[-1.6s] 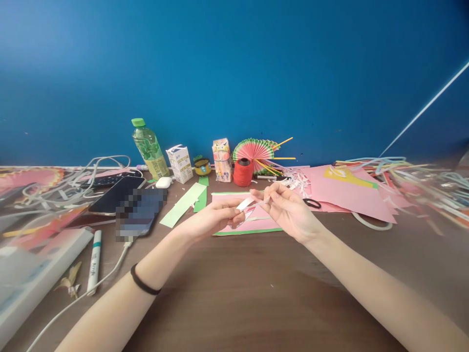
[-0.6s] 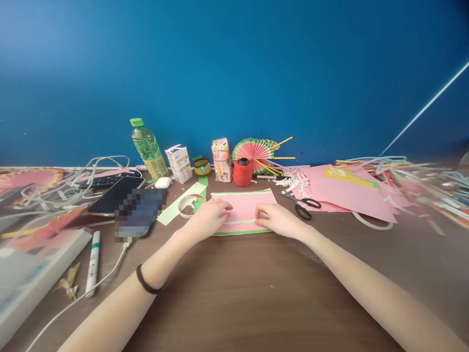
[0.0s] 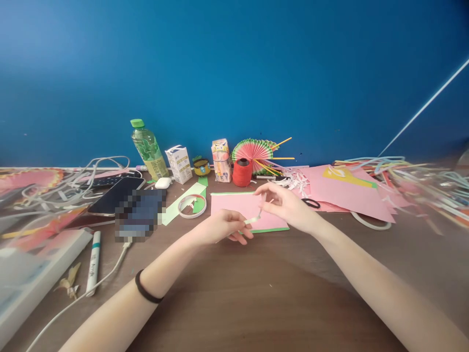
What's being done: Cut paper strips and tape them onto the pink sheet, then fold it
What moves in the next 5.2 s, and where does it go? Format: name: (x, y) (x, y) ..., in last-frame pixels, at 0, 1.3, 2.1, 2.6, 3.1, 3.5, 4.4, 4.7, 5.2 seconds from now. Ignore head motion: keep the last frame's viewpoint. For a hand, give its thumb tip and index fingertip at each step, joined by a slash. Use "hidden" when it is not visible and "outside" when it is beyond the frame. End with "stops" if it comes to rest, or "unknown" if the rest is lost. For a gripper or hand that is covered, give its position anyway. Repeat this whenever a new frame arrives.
narrow pale green paper strip: (251, 221) (244, 231) stops
left hand: (249, 226)/(250, 231) (253, 217)/(259, 209) (251, 220)/(260, 210) (250, 220)/(262, 208) (251, 220)/(262, 208) (255, 224)/(261, 210) stops
right hand: (258, 205)/(255, 197) (256, 205)/(257, 188) (254, 207)/(255, 192) stops

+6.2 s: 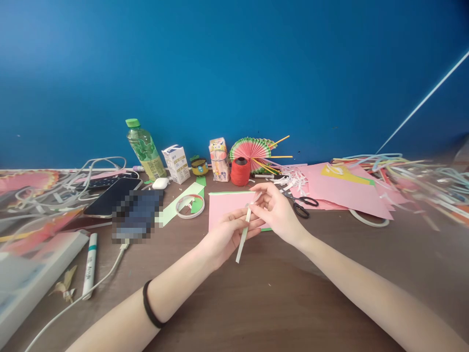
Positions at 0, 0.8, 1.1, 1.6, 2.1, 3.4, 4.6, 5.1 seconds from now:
right hand: (252, 206)/(252, 191) (251, 209)/(250, 193) (257, 201)/(255, 185) (258, 198)/(258, 184) (258, 198)/(257, 184) (254, 204)/(250, 198) (252, 205)/(246, 205) (251, 205)/(250, 195)

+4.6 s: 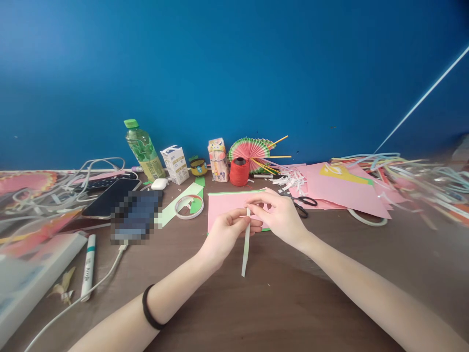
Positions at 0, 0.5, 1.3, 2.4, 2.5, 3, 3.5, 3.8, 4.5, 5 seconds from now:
white tape roll: (189, 206) (189, 206) (189, 206) (221, 196) (229, 200) (236, 204) (234, 203) (232, 206) (232, 207) (229, 203)
narrow pale green paper strip: (246, 242) (246, 243) (253, 250) (250, 238) stops
left hand: (254, 217)/(260, 213) (251, 218)/(257, 213) (256, 224)/(257, 222) (226, 197)/(223, 202) (233, 203)/(231, 206) (238, 212)/(239, 211) (236, 213)/(236, 213) (234, 214)/(234, 214) (231, 211)/(231, 216) (227, 204)/(227, 209)
right hand: (251, 205)/(245, 205) (250, 205)/(249, 195) (249, 210)/(249, 198) (259, 203)/(251, 197) (252, 209)/(242, 199) (249, 210)/(246, 186) (251, 213)/(240, 197) (247, 211)/(245, 205) (248, 210)/(249, 214) (253, 203)/(256, 205)

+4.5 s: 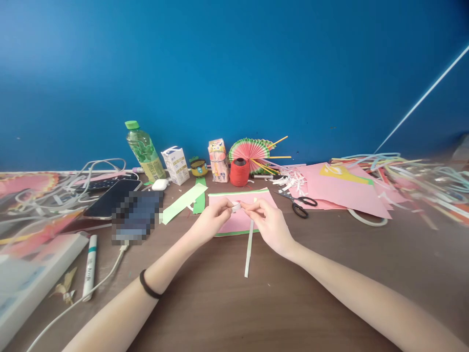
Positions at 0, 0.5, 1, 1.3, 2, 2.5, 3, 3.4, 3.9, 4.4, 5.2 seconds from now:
white tape roll: (232, 207) (229, 204) (199, 198) (195, 204) stops
narrow pale green paper strip: (250, 241) (250, 241) (251, 239) (251, 244) (242, 211) (240, 209) (242, 212) (243, 212) (242, 212) (243, 212) (246, 210)
left hand: (231, 211)/(231, 216) (227, 204)/(227, 210) (206, 205)/(207, 204) (223, 206)/(225, 206) (238, 210)/(232, 212) (240, 208)/(241, 213) (246, 210)/(249, 215) (244, 211)/(249, 214) (242, 212)/(248, 216) (247, 212)/(252, 216) (247, 210)/(251, 213)
right hand: (248, 210)/(249, 214) (253, 203)/(256, 206) (253, 211)/(254, 190) (254, 210)/(251, 187) (254, 211)/(246, 186) (247, 208)/(252, 208) (247, 210)/(255, 207) stops

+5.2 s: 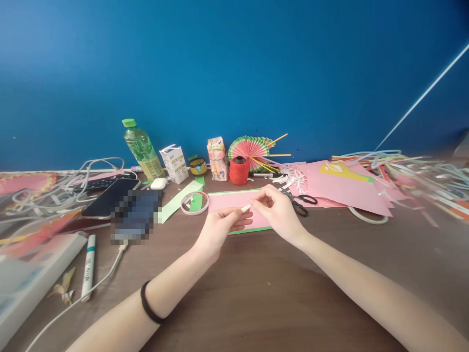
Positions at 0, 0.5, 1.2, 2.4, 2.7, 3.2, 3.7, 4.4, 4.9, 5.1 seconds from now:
narrow pale green paper strip: (245, 208) (246, 211) (247, 213) (246, 214) (246, 212) (242, 208) (241, 207) (243, 215) (243, 220) (253, 226)
left hand: (246, 209)/(251, 211) (243, 209)/(250, 213) (251, 216)/(253, 216) (247, 216)/(245, 223) (242, 214)/(241, 220) (234, 207)/(233, 216) (227, 205)/(228, 214) (236, 212)/(239, 217) (241, 220)/(243, 226) (233, 208)/(237, 209)
right hand: (251, 200)/(255, 205) (249, 202)/(254, 208) (249, 207)/(248, 213) (248, 210)/(253, 215) (251, 208)/(255, 212) (252, 208)/(250, 211) (253, 205)/(249, 215) (247, 214)/(247, 223) (242, 223)/(246, 229) (248, 219)/(248, 228)

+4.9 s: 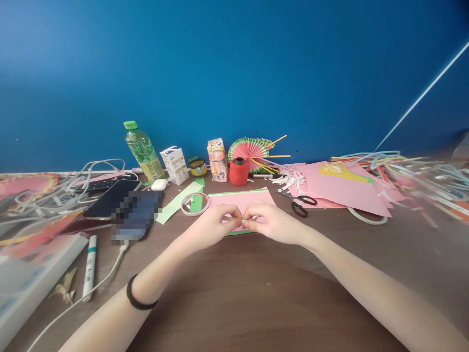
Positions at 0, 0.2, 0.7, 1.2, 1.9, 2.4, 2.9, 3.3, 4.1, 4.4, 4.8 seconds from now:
narrow pale green paper strip: (243, 221) (253, 227) (244, 221) (245, 222) (245, 221) (244, 220) (244, 217) (245, 220) stops
left hand: (240, 220)/(242, 227) (233, 208)/(236, 210) (241, 217)/(243, 226) (241, 217)/(243, 225) (242, 218)/(244, 227) (240, 216)/(244, 225) (239, 215)/(242, 222) (244, 217)/(245, 225) stops
right hand: (242, 223)/(246, 230) (247, 220)/(247, 228) (248, 219)/(245, 229) (248, 220)/(246, 228) (248, 219)/(246, 228) (246, 219)/(245, 228) (249, 216)/(246, 226) (250, 218)/(246, 228) stops

